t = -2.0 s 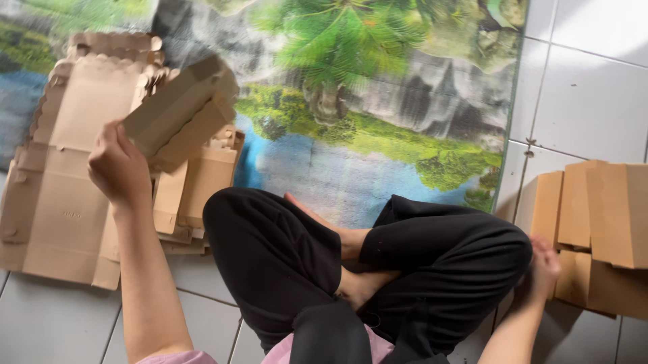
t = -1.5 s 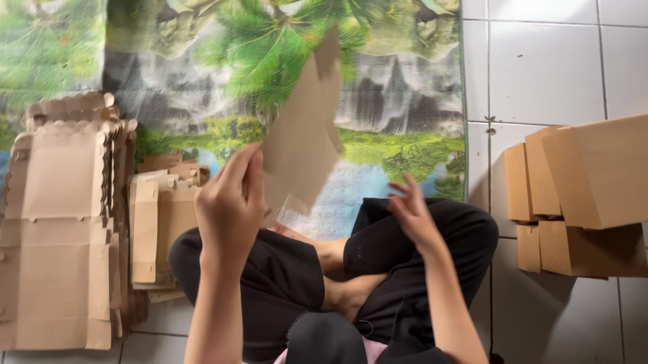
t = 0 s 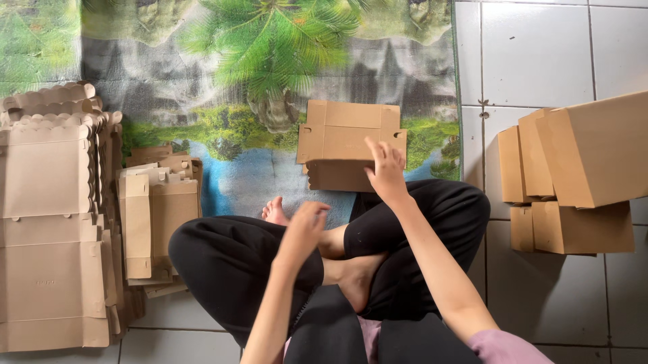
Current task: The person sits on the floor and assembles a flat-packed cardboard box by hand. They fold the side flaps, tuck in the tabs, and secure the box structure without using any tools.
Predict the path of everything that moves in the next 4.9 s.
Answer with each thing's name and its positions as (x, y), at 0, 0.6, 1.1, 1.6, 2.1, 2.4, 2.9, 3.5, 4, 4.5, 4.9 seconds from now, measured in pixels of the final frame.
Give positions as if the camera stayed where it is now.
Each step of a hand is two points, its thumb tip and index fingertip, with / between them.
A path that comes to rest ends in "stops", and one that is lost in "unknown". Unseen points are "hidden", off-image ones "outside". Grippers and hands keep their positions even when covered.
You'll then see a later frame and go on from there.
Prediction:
small brown cardboard box blank with scalloped lid: (350, 144) (350, 132) (350, 124) stops
left hand: (322, 214)/(330, 208) (346, 207)/(358, 181) (353, 179)/(359, 162) (354, 178)/(359, 161) (352, 179)/(357, 169) (363, 206)/(360, 191) (360, 281)/(343, 245) (357, 245)/(348, 255) stops
right hand: (367, 170)/(367, 139) (362, 167)/(390, 132) (382, 158)/(391, 145) (366, 167)/(369, 145) (370, 158)/(371, 127) (377, 156)/(369, 124) (372, 163)/(369, 136) (369, 185)/(368, 163) (367, 195)/(367, 169) (367, 192)/(367, 169) (363, 187)/(363, 158)

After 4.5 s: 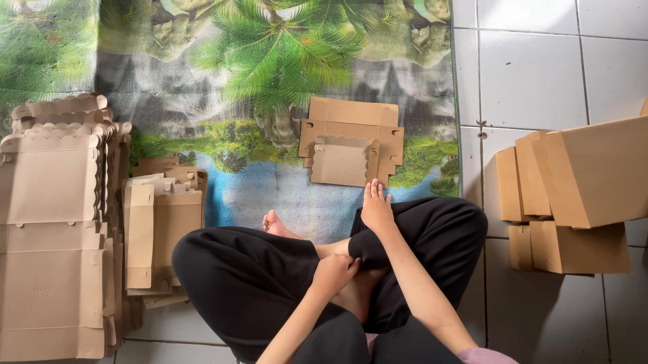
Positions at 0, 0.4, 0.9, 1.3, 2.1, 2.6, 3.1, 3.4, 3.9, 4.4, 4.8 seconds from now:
small brown cardboard box blank with scalloped lid: (351, 141) (351, 140) (349, 141) (344, 154) stops
left hand: (358, 260)/(349, 271) (358, 259)/(346, 273) (358, 259)/(347, 272) (356, 257)/(344, 270) (309, 221)/(304, 202) (311, 218)/(312, 202) (314, 220)/(311, 200) (324, 224)/(323, 199) (321, 227)/(327, 204) stops
right hand: (369, 208)/(369, 185) (366, 203)/(367, 175) (364, 200)/(364, 171) (368, 210)/(361, 182) (366, 219)/(361, 191) (365, 218)/(361, 190) (365, 219)/(360, 188) (365, 219)/(360, 188) (346, 217)/(322, 193) (337, 206)/(317, 184) (332, 195)/(317, 171)

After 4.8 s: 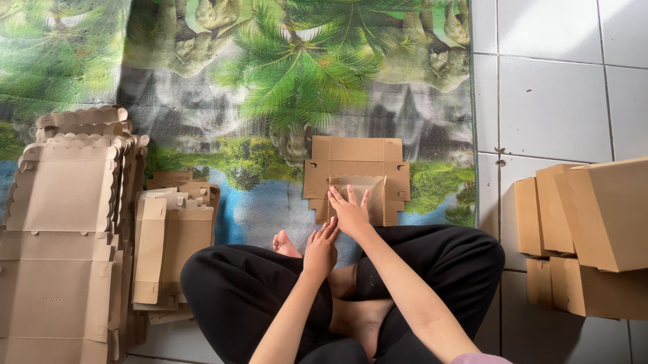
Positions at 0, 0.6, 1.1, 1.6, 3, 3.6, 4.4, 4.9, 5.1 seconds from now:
left hand: (331, 249)/(340, 225) (331, 247)/(338, 225) (331, 249)/(333, 227) (330, 248)/(334, 227) (293, 241)/(290, 245) (294, 240)/(291, 245) (303, 241)/(297, 244) (300, 241)/(299, 243) (303, 233)/(301, 239)
right hand: (344, 219)/(330, 193) (349, 235)/(331, 206) (352, 245)/(334, 217) (346, 220)/(329, 190) (342, 239)/(332, 215) (347, 255)/(333, 222) stops

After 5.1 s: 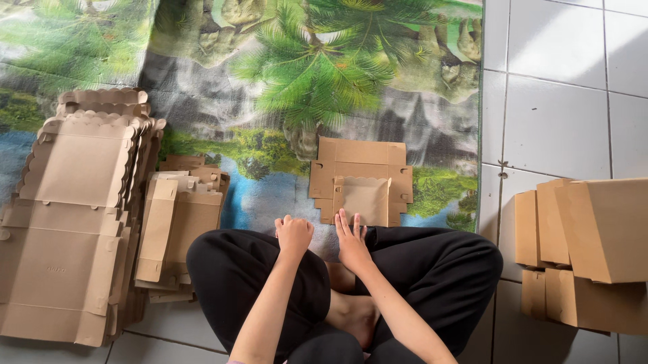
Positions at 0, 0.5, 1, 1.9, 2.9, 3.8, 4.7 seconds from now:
left hand: (307, 225)/(304, 231) (360, 239)/(367, 230) (343, 231)/(340, 211) (351, 245)/(339, 215) stops
right hand: (348, 250)/(337, 216) (374, 224)/(367, 203) (388, 221)/(389, 207) (374, 197)/(379, 178) (368, 227)/(369, 198) (336, 206)/(341, 186) (326, 192)/(326, 191)

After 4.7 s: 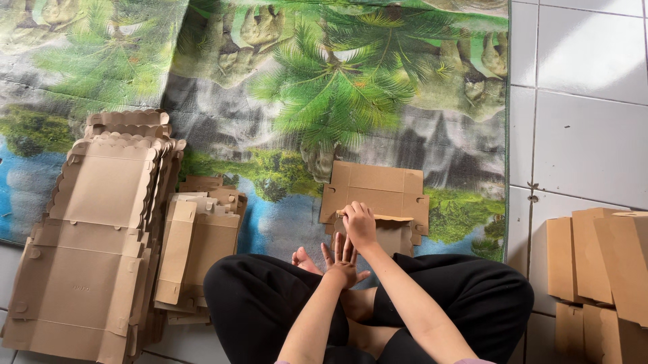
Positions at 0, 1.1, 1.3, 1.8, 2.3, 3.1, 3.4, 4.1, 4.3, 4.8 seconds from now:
left hand: (371, 271)/(356, 243) (370, 271)/(355, 244) (371, 270)/(356, 244) (372, 270)/(357, 239) (372, 271)/(357, 239) (372, 274)/(358, 240) (369, 275)/(358, 240) (356, 265)/(356, 242) (356, 265)/(356, 242) (347, 253)/(344, 240)
right hand: (345, 216)/(345, 215) (350, 232)/(348, 215) (351, 232)/(348, 215) (371, 230)/(370, 215) (393, 231)/(393, 217) (405, 235)/(397, 217) (414, 239)/(418, 221) (407, 248)/(401, 233) (402, 267)/(397, 238) (398, 261)/(398, 237)

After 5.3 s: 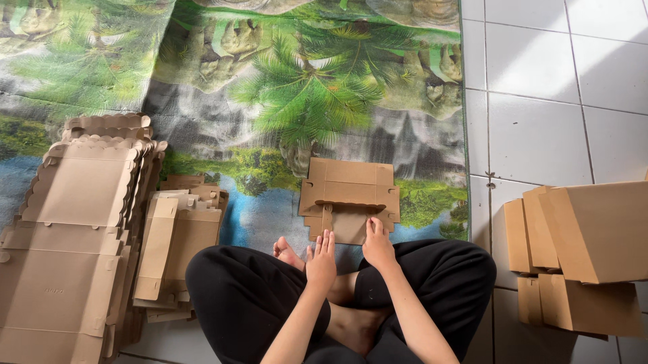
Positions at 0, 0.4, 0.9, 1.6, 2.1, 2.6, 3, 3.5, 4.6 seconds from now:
small brown cardboard box blank with scalloped lid: (349, 200) (350, 200) (350, 198) (350, 199) (351, 201) (350, 201) (357, 200) (365, 176) (357, 186)
left hand: (326, 261)/(331, 233) (326, 260)/(332, 234) (332, 258)/(331, 233) (328, 260)/(331, 234) (328, 260)/(331, 234) (329, 262)/(331, 234) (310, 243)/(293, 231) (313, 243)/(301, 228) (323, 236)/(318, 223)
right hand: (370, 245)/(369, 222) (371, 238)/(370, 218) (365, 238)/(369, 214) (370, 251)/(370, 229) (368, 249)/(365, 238) (365, 238)/(377, 230) (378, 220)/(387, 222) (420, 131)/(434, 115) (395, 220)/(403, 208)

